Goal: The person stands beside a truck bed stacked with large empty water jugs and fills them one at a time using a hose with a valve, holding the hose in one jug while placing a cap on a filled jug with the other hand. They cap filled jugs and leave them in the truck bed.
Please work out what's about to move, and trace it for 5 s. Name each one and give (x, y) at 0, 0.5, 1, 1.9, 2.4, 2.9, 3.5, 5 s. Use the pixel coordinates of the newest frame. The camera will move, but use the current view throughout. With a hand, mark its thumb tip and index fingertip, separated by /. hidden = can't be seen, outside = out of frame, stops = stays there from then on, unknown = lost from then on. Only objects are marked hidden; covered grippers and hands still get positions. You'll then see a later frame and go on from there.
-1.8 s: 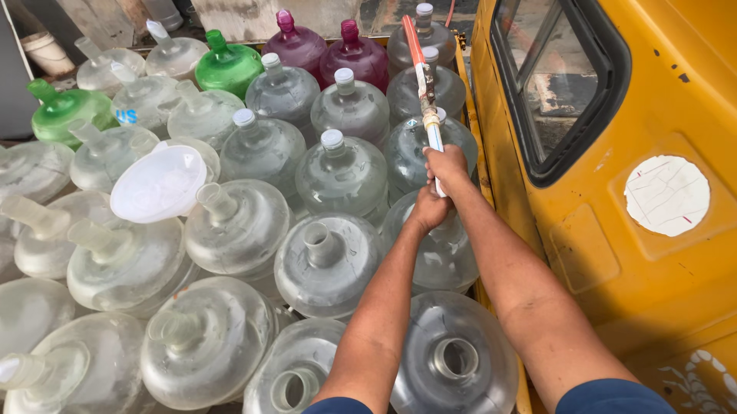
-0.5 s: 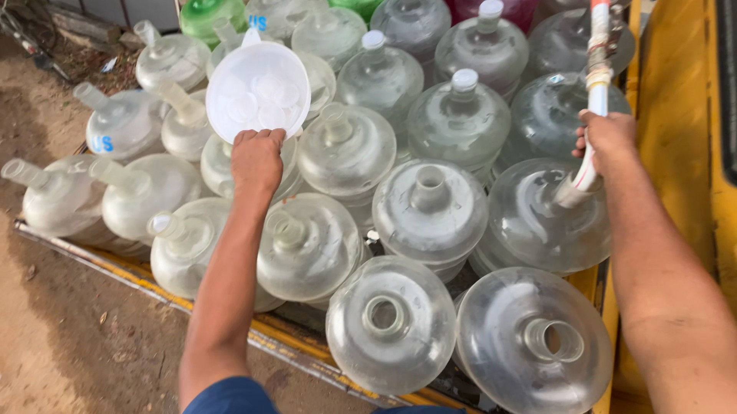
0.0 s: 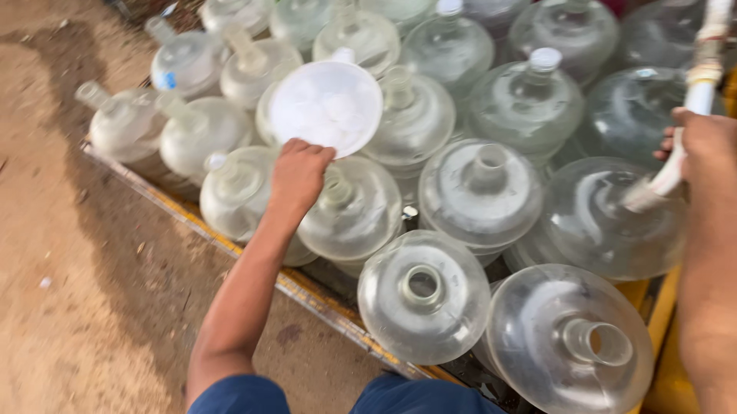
white and orange hose with valve: (704, 74) (678, 171) (699, 71) (697, 70) stops
white plastic funnel holding caps: (326, 108) (342, 115) stops
pinkish translucent jug cap: (215, 161) (216, 137) (217, 113) (670, 155) (643, 150) (619, 149) (586, 116) (729, 179)
left hand: (320, 162)/(331, 155) (238, 151)/(224, 138) (231, 128)/(216, 125) (626, 145)/(635, 144) (611, 139)/(622, 131) (627, 166)/(614, 135) (590, 119)/(583, 112) (675, 178)/(679, 171)

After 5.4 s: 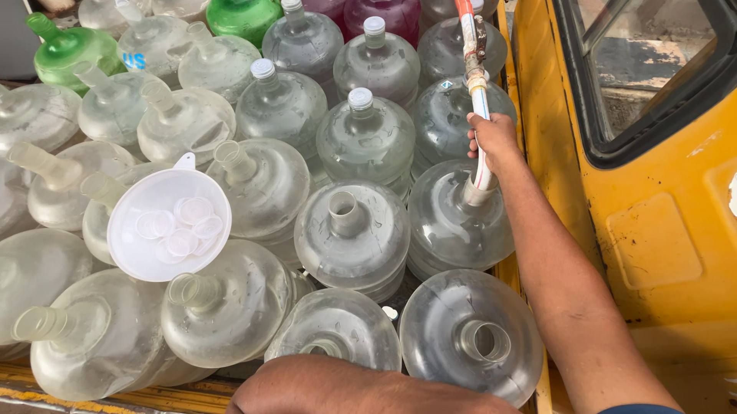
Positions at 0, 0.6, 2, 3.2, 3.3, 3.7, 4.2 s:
right hand: (470, 116)/(470, 124) (471, 114)/(471, 123) (536, 356)/(465, 282) (490, 66)/(503, 64) (482, 96)/(489, 92) (468, 103)/(473, 109) (461, 114)/(468, 126)

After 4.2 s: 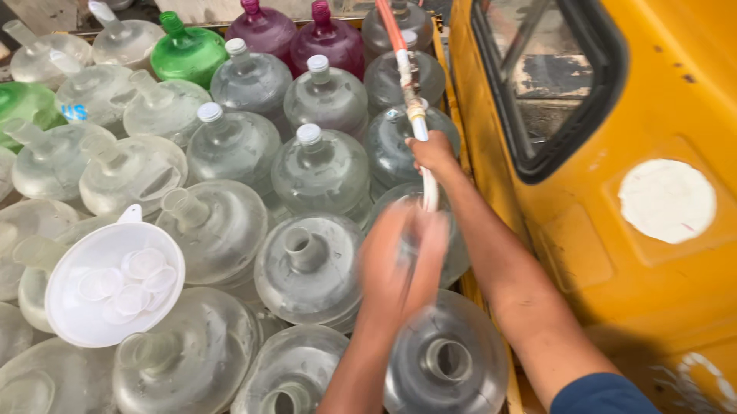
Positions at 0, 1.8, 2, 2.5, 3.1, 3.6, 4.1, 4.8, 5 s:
left hand: (437, 248)/(421, 216) outside/(447, 413) (442, 385)/(437, 351) (426, 198)/(420, 197) (433, 183)/(432, 184) (437, 182)/(435, 185) (435, 182)/(433, 182) (434, 182)/(435, 183) (439, 186)/(434, 182)
right hand: (407, 139)/(415, 149) (391, 131)/(399, 144) (394, 131)/(401, 141) (395, 133)/(401, 140) (395, 131)/(399, 138) (394, 138)/(405, 142) stops

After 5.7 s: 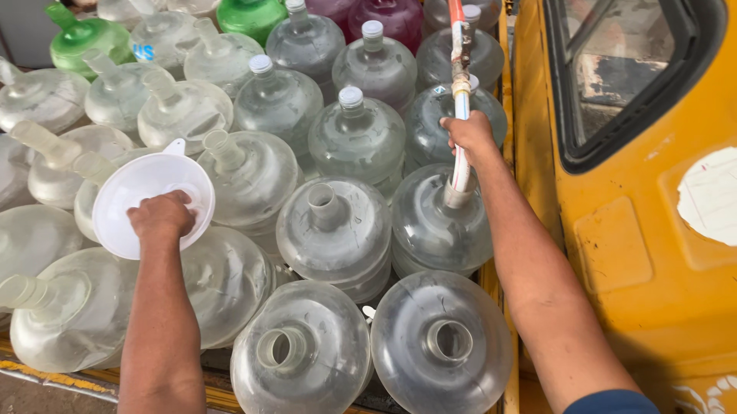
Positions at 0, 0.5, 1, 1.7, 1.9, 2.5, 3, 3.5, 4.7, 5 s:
white plastic jug cap: hidden (245, 160) (442, 171) (438, 190) (441, 192) stops
left hand: (193, 213)/(188, 202) (236, 151)/(239, 142) (441, 162)/(435, 163) (428, 166)/(448, 174) (439, 168)/(448, 171) (464, 193)/(448, 180) stops

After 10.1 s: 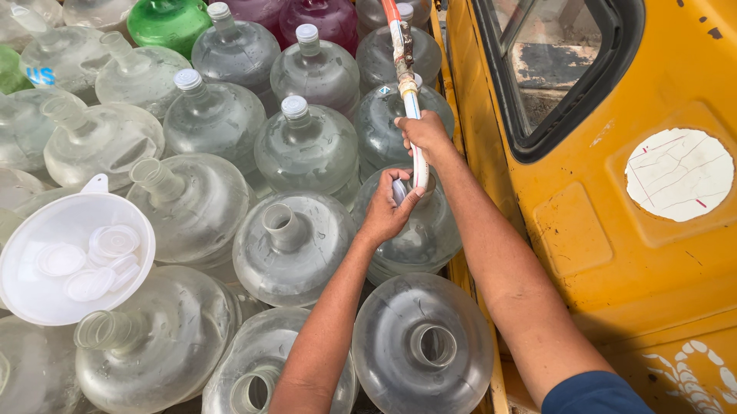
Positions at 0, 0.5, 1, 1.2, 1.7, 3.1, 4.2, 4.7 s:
white plastic jug cap: (398, 191) (399, 190) (400, 191) (400, 191) (401, 191) (401, 191) (383, 181) (373, 178)
left hand: (420, 192)/(404, 178) (421, 191)/(405, 178) (421, 192)/(405, 179) (421, 191)/(405, 179) (422, 191)/(406, 178) (423, 191)/(407, 179) (400, 173)/(391, 172) (384, 170)/(381, 172)

